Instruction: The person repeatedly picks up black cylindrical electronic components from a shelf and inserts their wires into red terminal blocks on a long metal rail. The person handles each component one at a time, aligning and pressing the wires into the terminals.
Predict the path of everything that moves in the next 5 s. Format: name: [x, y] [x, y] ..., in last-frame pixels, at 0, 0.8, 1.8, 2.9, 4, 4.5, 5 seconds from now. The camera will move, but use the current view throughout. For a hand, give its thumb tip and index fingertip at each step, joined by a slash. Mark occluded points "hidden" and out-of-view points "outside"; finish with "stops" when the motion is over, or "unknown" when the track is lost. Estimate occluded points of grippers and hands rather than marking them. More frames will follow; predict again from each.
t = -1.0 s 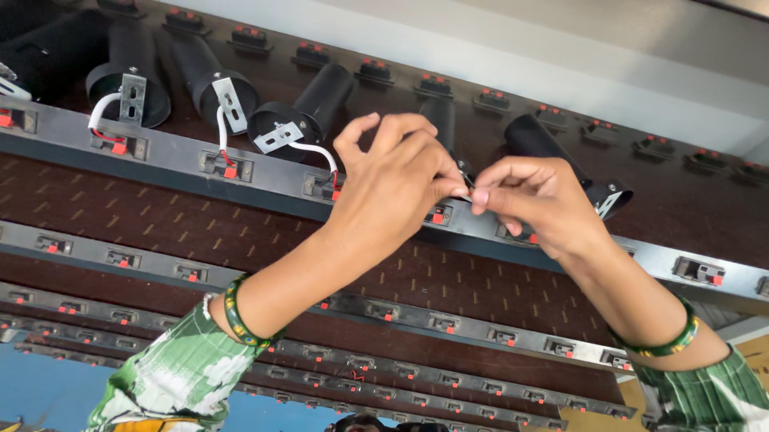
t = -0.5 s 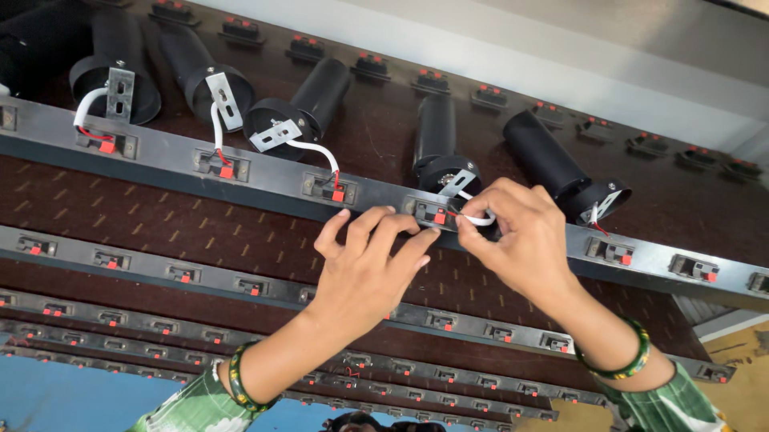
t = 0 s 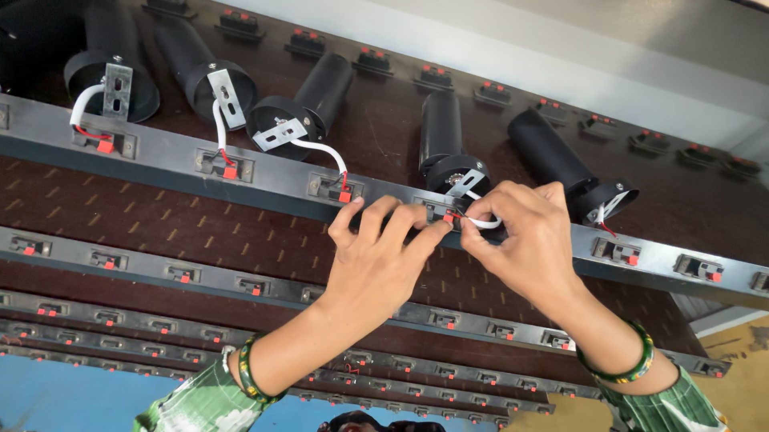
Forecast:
black cylindrical spotlight with white cable: [564, 167] [564, 167] [564, 167] [569, 169] [550, 155] [546, 158] [564, 172]
left hand: [423, 246]/[442, 224] [411, 247]/[426, 219] [402, 262]/[415, 216] [538, 305]/[548, 268] [519, 294]/[520, 269] [511, 275]/[520, 238] [507, 271]/[517, 236]
right hand: [462, 226]/[477, 221] [449, 216]/[458, 210] [509, 218]/[523, 192] [594, 226]/[591, 220] [534, 215]/[534, 208] [537, 221]/[553, 220] [571, 202]/[577, 199]

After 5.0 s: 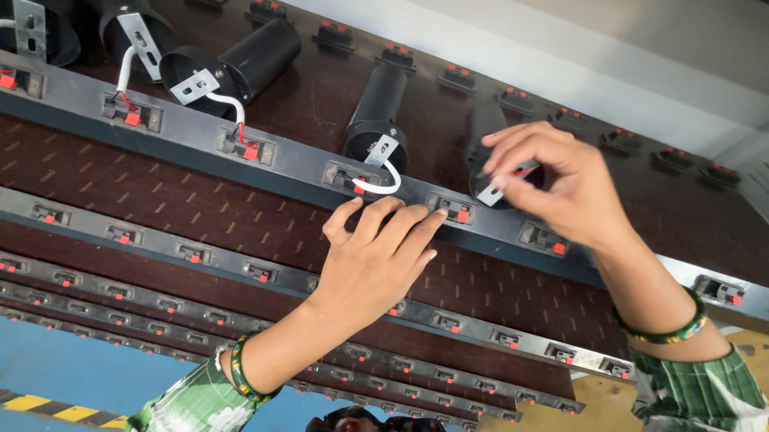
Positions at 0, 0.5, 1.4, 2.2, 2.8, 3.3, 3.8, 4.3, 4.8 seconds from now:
black cylindrical spotlight with white cable: [489, 150] [473, 133] [465, 129] [465, 140] stops
left hand: [430, 252]/[437, 214] [418, 245]/[436, 215] [416, 245]/[436, 215] [424, 258]/[431, 218] [435, 265]/[443, 224] [435, 245]/[452, 218] [428, 246]/[453, 219] stops
right hand: [495, 182]/[500, 179] [464, 210]/[474, 203] [458, 213]/[467, 208] [481, 217]/[466, 206] [474, 210]/[470, 198] [474, 213]/[468, 202] [475, 216]/[467, 204] [479, 212]/[472, 204] [466, 216]/[468, 202]

